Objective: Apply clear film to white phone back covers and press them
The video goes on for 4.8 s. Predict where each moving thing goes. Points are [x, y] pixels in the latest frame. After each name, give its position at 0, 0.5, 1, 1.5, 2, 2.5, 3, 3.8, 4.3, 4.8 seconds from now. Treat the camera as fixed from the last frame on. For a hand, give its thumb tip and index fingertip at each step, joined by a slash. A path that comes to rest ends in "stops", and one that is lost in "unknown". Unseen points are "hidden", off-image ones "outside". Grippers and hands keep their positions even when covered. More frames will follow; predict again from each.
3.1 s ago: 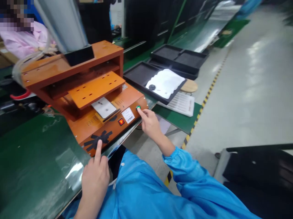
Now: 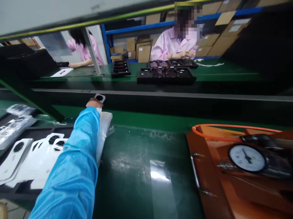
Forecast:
white phone back cover: [98, 100] [54, 143] [58, 151] [121, 186] [118, 190] stops
clear film sheet: [163, 187] [163, 187] [163, 187] [163, 187] [163, 187] [154, 186] [162, 216] outside outside outside
left hand: [108, 97]/[106, 94] [67, 141]/[57, 139] [72, 150]/[56, 149] [126, 181]/[116, 165] [163, 182]/[157, 158] [163, 209]/[155, 192] outside outside outside unknown

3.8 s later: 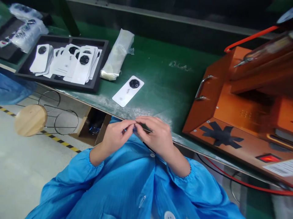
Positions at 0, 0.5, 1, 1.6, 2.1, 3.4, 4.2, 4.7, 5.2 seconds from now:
white phone back cover: [128, 91] [128, 91] [128, 91] [128, 91] [132, 99] [137, 104] [137, 103] [259, 174] outside
clear film sheet: [135, 125] [150, 116] [144, 116] [141, 109] [143, 91] [138, 105] hidden hidden hidden
left hand: [132, 126]/[136, 125] [91, 118]/[93, 118] unknown
right hand: [136, 124]/[133, 122] [152, 112]/[149, 113] [147, 121]/[142, 120] [146, 110]/[146, 106] [147, 87]/[149, 95] [144, 94]/[144, 97] [146, 102]/[146, 97] [264, 202]/[292, 193] outside

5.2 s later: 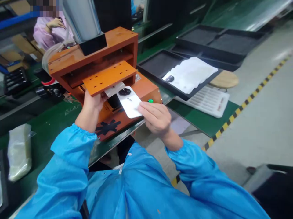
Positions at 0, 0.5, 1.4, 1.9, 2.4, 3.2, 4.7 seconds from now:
white phone back cover: [114, 90] [112, 115] [107, 164] [114, 165] [119, 157] [129, 159] hidden
white phone back cover: [130, 102] [114, 97] stops
right hand: [144, 113]/[135, 109] [124, 101]/[116, 100] unknown

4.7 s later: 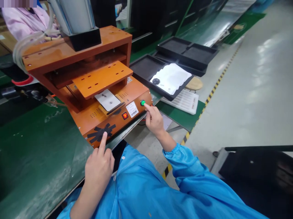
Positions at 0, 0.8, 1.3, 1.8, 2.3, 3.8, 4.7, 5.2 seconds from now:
white phone back cover: hidden hidden hidden outside outside [50, 186] stops
clear film sheet: hidden hidden hidden hidden hidden [85, 152] [85, 163] [85, 159]
left hand: [108, 152]/[107, 159] [120, 152]/[118, 142] [98, 169]/[102, 160] outside outside [92, 159]/[88, 155] [84, 168]/[82, 159] [86, 165]/[87, 163]
right hand: [148, 113]/[142, 104] [180, 77]/[177, 77] unknown

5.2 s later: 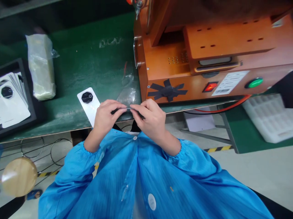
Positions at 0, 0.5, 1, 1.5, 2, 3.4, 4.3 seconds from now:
white phone back cover: [90, 106] [90, 106] [91, 107] [91, 110] [97, 110] [94, 108] outside
clear film sheet: [128, 102] [143, 109] [116, 99] [88, 110] [94, 106] [92, 108] hidden
left hand: [125, 108]/[126, 107] [136, 121]/[127, 98] [104, 110]/[106, 114] [84, 115]/[86, 112] [99, 122]/[91, 114] [90, 122]/[86, 114] [258, 25]/[215, 36]
right hand: [134, 107]/[131, 106] [149, 106]/[148, 109] [119, 106]/[115, 102] [85, 104]/[96, 106] [91, 96]/[95, 100] [95, 112]/[94, 103] outside

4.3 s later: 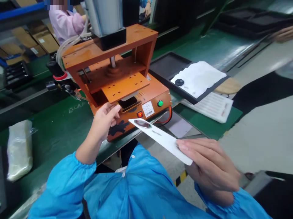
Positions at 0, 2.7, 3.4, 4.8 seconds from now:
white phone back cover: [128, 102] [106, 163] [146, 144] hidden
white phone back cover: [159, 140] hidden [126, 99] [126, 99]
left hand: [121, 106]/[118, 105] [99, 157]/[104, 159] [140, 149]/[143, 150] [121, 130]/[101, 123]

